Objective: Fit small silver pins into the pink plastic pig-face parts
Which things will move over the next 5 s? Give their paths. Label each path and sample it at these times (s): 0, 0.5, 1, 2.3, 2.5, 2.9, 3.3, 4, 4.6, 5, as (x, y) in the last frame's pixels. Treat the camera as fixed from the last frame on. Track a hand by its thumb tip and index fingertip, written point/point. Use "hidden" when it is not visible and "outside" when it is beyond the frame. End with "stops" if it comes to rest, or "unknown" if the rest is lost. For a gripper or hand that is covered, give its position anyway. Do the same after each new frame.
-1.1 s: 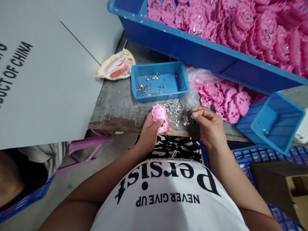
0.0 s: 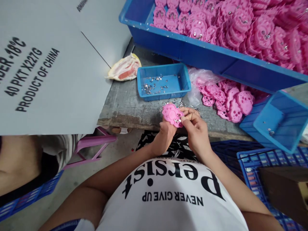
pink plastic pig-face part: (173, 115) (172, 114) (172, 114) (166, 105) (171, 94) outside hidden hidden hidden hidden
pink plastic pig-face part: (245, 102) (245, 102) (245, 102) (245, 102) (245, 102) (245, 102) (245, 102) (245, 102) (194, 120) (169, 129)
left hand: (163, 118)/(180, 106) (163, 119)/(180, 106) (163, 117)/(186, 109) (175, 111)/(171, 101) (178, 101)/(175, 89) outside unknown
right hand: (181, 117)/(185, 126) (180, 117)/(184, 126) (181, 117)/(184, 125) (202, 115)/(202, 116) (213, 114)/(212, 115) (211, 119)/(209, 120) (211, 119)/(209, 119) (215, 118)/(212, 118) (227, 104)/(242, 87) (176, 144)/(176, 135)

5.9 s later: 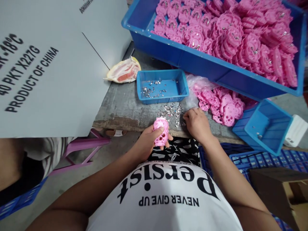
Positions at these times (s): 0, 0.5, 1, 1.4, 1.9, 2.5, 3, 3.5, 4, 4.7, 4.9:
pink plastic pig-face part: (161, 132) (168, 121) (170, 116) (168, 111) (172, 115) (172, 119) (172, 120) (172, 120) (171, 119) (170, 119) (168, 115)
left hand: (167, 127)/(168, 131) (178, 125)/(175, 122) (183, 119)/(178, 116) (181, 120)/(176, 114) (179, 121)/(177, 106) (183, 131)/(178, 111) (182, 131)/(177, 111) (180, 129)/(175, 111) (178, 128)/(174, 109) (175, 128)/(172, 108) (169, 119)/(167, 101)
right hand: (186, 116)/(184, 118) (184, 116)/(187, 119) (182, 119)/(184, 121) (181, 120)/(184, 123) (184, 118)/(185, 122) (178, 120)/(181, 126) (178, 120)/(181, 125) (175, 119)/(179, 125) (174, 117)/(178, 123) (170, 118)/(177, 120) (173, 114)/(177, 117)

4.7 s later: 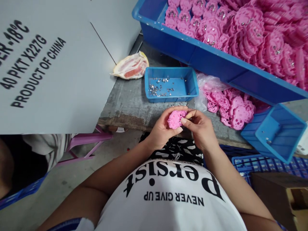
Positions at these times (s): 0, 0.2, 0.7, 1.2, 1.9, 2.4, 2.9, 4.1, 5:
pink plastic pig-face part: (177, 119) (174, 114) (158, 116) (154, 122) (153, 122) (154, 121) (157, 122) (164, 120) (173, 118)
left hand: (185, 130)/(183, 109) (179, 120)/(177, 101) (165, 121)/(161, 109) (159, 125)/(157, 117) (160, 123)/(159, 116) (161, 123)/(159, 115) (165, 125)/(162, 117) (177, 125)/(170, 119) (174, 105)/(178, 109)
right hand: (180, 119)/(186, 121) (184, 116)/(187, 118) (184, 88)/(186, 89) (174, 81)/(175, 81) (180, 85)/(175, 85) (176, 86)/(175, 86) (177, 86)/(175, 83) (175, 124)/(174, 124) (184, 119)/(186, 124)

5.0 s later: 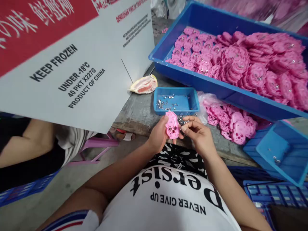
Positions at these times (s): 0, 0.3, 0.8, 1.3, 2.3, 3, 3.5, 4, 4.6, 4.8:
pink plastic pig-face part: (172, 125) (174, 127) (174, 128) (170, 128) (158, 117) (165, 121) (163, 119) (167, 119) stops
left hand: (173, 114)/(178, 118) (173, 112)/(182, 118) (172, 114)/(181, 121) (176, 136)/(174, 123) (168, 122)/(162, 114) (170, 127)/(166, 115) (172, 126)/(167, 116) (163, 113)/(172, 109) (160, 114)/(175, 109) (160, 114)/(174, 109)
right hand: (182, 126)/(184, 131) (178, 128)/(181, 135) (177, 130)/(179, 135) (183, 103)/(183, 101) (170, 118)/(174, 120) (177, 128)/(175, 129) (178, 127)/(174, 123) (178, 123)/(179, 127) (175, 124)/(177, 128) (175, 124)/(177, 127)

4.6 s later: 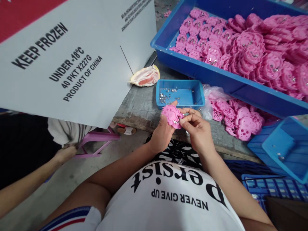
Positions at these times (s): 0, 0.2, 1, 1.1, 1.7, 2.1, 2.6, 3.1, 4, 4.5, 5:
pink plastic pig-face part: (172, 116) (172, 116) (166, 119) (166, 118) (168, 120) (172, 123) (175, 124) (175, 124) (175, 123) (175, 124) (178, 121)
left hand: (164, 110)/(180, 103) (165, 109)/(178, 104) (174, 123)/(171, 115) (174, 121)/(171, 114) (165, 108)/(175, 115) (169, 112)/(179, 123) (173, 113)/(180, 128) (174, 114)/(179, 125) (184, 127)/(178, 122) (185, 129)/(179, 123) (189, 129)/(181, 121)
right hand: (180, 120)/(181, 124) (179, 119)/(181, 123) (190, 118)/(188, 118) (188, 118)/(187, 118) (192, 125)/(192, 125) (209, 128)/(209, 127) (206, 134)/(205, 135) (199, 124)/(198, 123) (203, 123)/(201, 125) (195, 122)/(193, 125) (189, 128)/(188, 132)

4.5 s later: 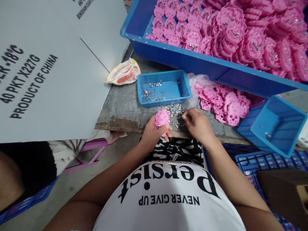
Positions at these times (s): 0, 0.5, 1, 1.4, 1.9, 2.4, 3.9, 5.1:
pink plastic pig-face part: (162, 121) (165, 118) (166, 120) (164, 119) (166, 119) (169, 124) (171, 122) (174, 35)
left hand: (173, 125)/(167, 119) (177, 125)/(169, 117) (177, 129)/(171, 118) (178, 125)/(170, 116) (176, 127)/(170, 117) (167, 110)/(178, 116) (179, 126)/(177, 118) (188, 19)/(175, 16)
right hand: (184, 115)/(182, 119) (177, 123)/(177, 128) (176, 126)/(173, 128) (177, 124)/(178, 125) (175, 124)/(177, 128) (176, 124)/(178, 128) (192, 119)/(191, 120) (203, 123)/(200, 124)

